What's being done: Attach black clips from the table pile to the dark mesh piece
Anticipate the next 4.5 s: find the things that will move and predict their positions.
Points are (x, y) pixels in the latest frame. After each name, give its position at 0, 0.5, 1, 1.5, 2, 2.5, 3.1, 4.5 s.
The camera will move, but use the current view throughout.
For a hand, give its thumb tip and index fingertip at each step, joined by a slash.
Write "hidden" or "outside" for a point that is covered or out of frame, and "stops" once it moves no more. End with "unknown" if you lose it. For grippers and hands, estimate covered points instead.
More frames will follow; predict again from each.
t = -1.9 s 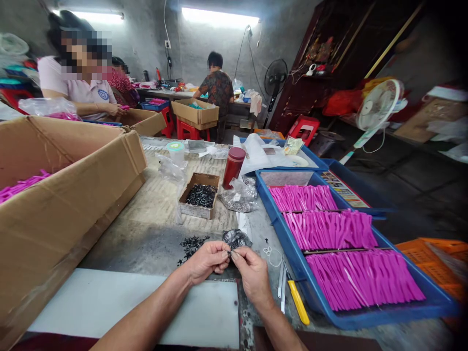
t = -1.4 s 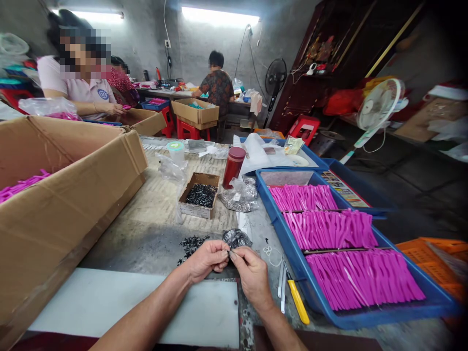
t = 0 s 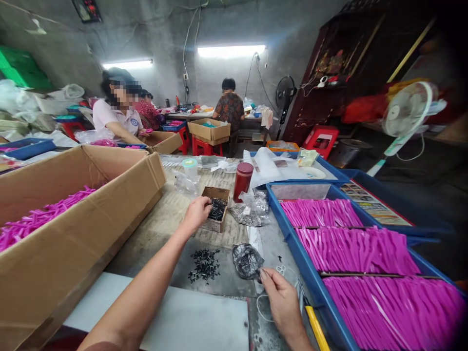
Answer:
small black clip: hidden hidden hidden hidden hidden (242, 266) (241, 266) (234, 261)
left hand: (211, 207)/(213, 208) (218, 250)/(219, 250) (220, 249)/(221, 254) (217, 247)/(220, 250) (221, 250)/(223, 254) (244, 265)/(240, 270) (242, 269)/(241, 268) (237, 264)/(235, 266)
right hand: (261, 273)/(255, 272) (257, 273)/(251, 271) (257, 274)/(252, 275) (258, 274)/(253, 279) (258, 273)/(253, 280) (245, 270)/(241, 277) (243, 269)/(241, 277) (250, 263)/(246, 265)

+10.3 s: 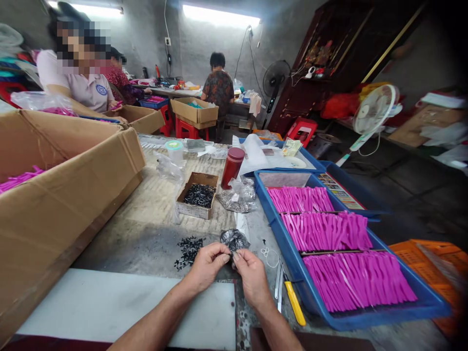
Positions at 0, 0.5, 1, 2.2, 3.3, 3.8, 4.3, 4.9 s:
small black clip: (232, 254) (231, 254) (199, 195) hidden hidden hidden hidden hidden
small black clip: hidden hidden hidden hidden (228, 255) (228, 254) (221, 246) (221, 247)
left hand: (228, 256)/(230, 261) (228, 255)/(229, 260) (197, 198)/(199, 200) (206, 237)/(208, 240) (225, 260)/(232, 248) (230, 259)/(228, 253) (222, 249)/(220, 251) (221, 250)/(219, 252)
right hand: (234, 254)/(235, 263) (233, 253)/(233, 263) (248, 255)/(242, 254) (248, 261)/(243, 262) (231, 259)/(226, 258) (232, 259)/(227, 258) (241, 243)/(235, 244) (235, 247)/(233, 249)

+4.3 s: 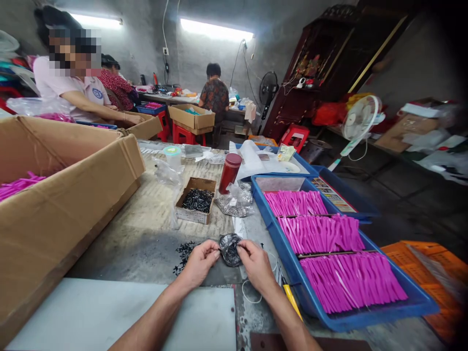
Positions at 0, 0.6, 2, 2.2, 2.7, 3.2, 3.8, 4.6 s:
small black clip: (220, 251) (221, 252) (226, 257) stops
left hand: (221, 253)/(219, 256) (221, 255)/(219, 257) (228, 260)/(226, 261) (228, 260)/(226, 261) (228, 259)/(227, 262) (226, 260)/(228, 265) stops
right hand: (240, 248)/(235, 248) (234, 252)/(232, 253) (234, 257)/(234, 259) (233, 258)/(231, 262) (233, 256)/(231, 262) (234, 256)/(233, 261) (233, 257)/(232, 264) (229, 257)/(228, 263)

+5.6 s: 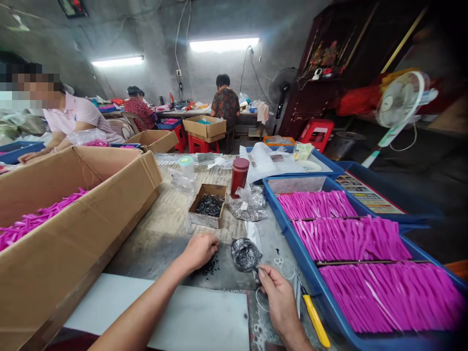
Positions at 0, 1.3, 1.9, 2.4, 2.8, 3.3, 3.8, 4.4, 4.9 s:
small black clip: hidden (241, 273) (239, 270) (238, 267) (233, 262) stops
left hand: (214, 247)/(217, 250) (235, 276)/(245, 276) (235, 275)/(240, 262) (234, 269)/(236, 275) (232, 264)/(232, 269) (232, 264)/(232, 269) (234, 262)/(233, 266) stops
right hand: (259, 270)/(254, 267) (243, 278)/(240, 279) (241, 274)/(240, 279) (244, 265)/(241, 269) (244, 258)/(241, 261) (247, 259)/(245, 262) (245, 263)/(242, 267) (238, 267)/(234, 269) (239, 263)/(240, 260)

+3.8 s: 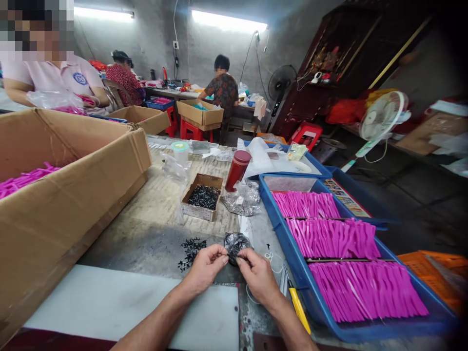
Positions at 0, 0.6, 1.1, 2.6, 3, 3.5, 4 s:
small black clip: (229, 255) (230, 257) (230, 256) (232, 261) (232, 258) (215, 225) hidden
left hand: (230, 258)/(228, 261) (228, 257)/(227, 260) (231, 257)/(227, 259) (234, 263)/(231, 267) (233, 261)/(230, 264) (216, 227)/(213, 229) (208, 219)/(212, 220)
right hand: (240, 258)/(236, 262) (232, 262)/(229, 264) (235, 258)/(236, 255) (234, 263)/(236, 262) (236, 259)/(236, 253) (245, 261)/(243, 258) (250, 270)/(248, 268)

